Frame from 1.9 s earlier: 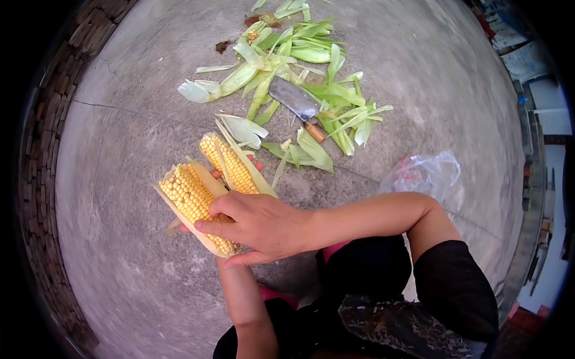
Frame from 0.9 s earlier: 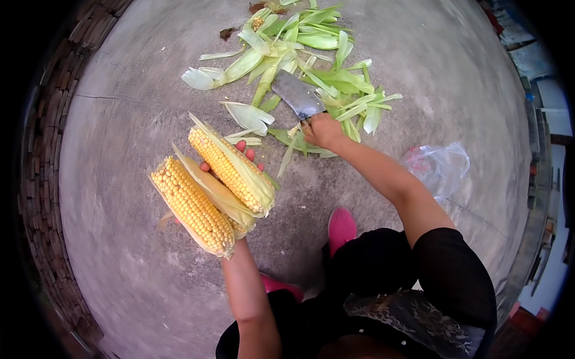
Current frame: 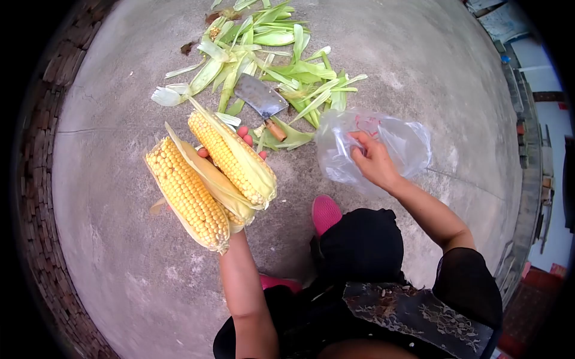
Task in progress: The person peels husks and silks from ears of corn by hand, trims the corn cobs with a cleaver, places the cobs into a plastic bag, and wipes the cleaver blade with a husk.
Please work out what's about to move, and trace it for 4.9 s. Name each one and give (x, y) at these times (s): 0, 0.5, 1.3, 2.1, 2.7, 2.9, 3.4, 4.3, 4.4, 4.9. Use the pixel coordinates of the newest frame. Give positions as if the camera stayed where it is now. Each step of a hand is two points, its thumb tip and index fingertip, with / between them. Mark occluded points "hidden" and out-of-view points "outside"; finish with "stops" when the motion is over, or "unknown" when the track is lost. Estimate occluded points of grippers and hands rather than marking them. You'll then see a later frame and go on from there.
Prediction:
bunch of yellow corn cobs: (211, 178) (202, 180) (242, 121) (271, 154) (278, 168) (282, 173) (275, 173) (280, 171) stops
clear plastic bag: (375, 150) (290, 145) (269, 176) stops
left hand: (192, 163)/(207, 144) (164, 206)/(193, 151) (260, 137)/(229, 112) (268, 159)/(260, 149) (303, 175)/(294, 164) (298, 182)/(299, 173) (290, 179)/(290, 165) (293, 179)/(294, 180) stops
right hand: (352, 152)/(348, 141) (245, 154)/(241, 151) (260, 134)/(245, 104) (283, 152)/(269, 132) (290, 167)/(271, 154) (297, 174)/(275, 159) (298, 178)/(262, 159) (308, 174)/(285, 162) (310, 174)/(288, 157) (312, 173)/(287, 154)

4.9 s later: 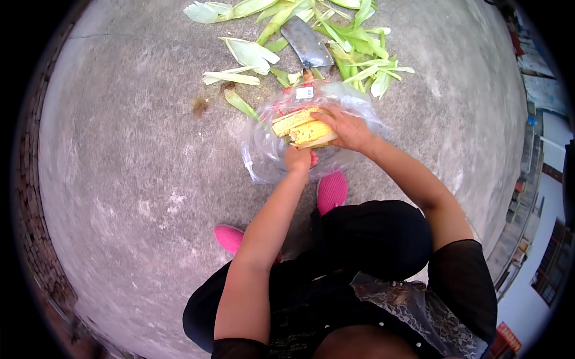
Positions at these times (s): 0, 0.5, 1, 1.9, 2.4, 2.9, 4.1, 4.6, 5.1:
bunch of yellow corn cobs: (304, 128) (316, 114) stops
cleaver with wooden handle: (306, 44) (306, 44) (312, 42) (180, 67) (205, 47) (220, 43) (234, 41) (202, 35) (205, 42)
broad pale corn husk: (250, 54) (250, 54) (250, 54) (248, 53) (197, 31) (212, 13) outside (200, 62) (185, 87)
left hand: (313, 145)/(312, 147) (259, 93)/(255, 93) (289, 80)/(289, 82) (182, 87)/(188, 86) (220, 76)/(221, 79) (231, 72)/(233, 76) (243, 73)/(245, 77) (216, 66)/(223, 71) (219, 75)/(214, 90)
right hand: (333, 144)/(314, 113) (343, 70)/(346, 67) (316, 75)/(326, 71) (259, 59)/(267, 57) (230, 57)/(224, 48) (248, 34)/(233, 18) (284, 17)/(277, 6) (261, 51)/(250, 42) (248, 55)/(232, 47)

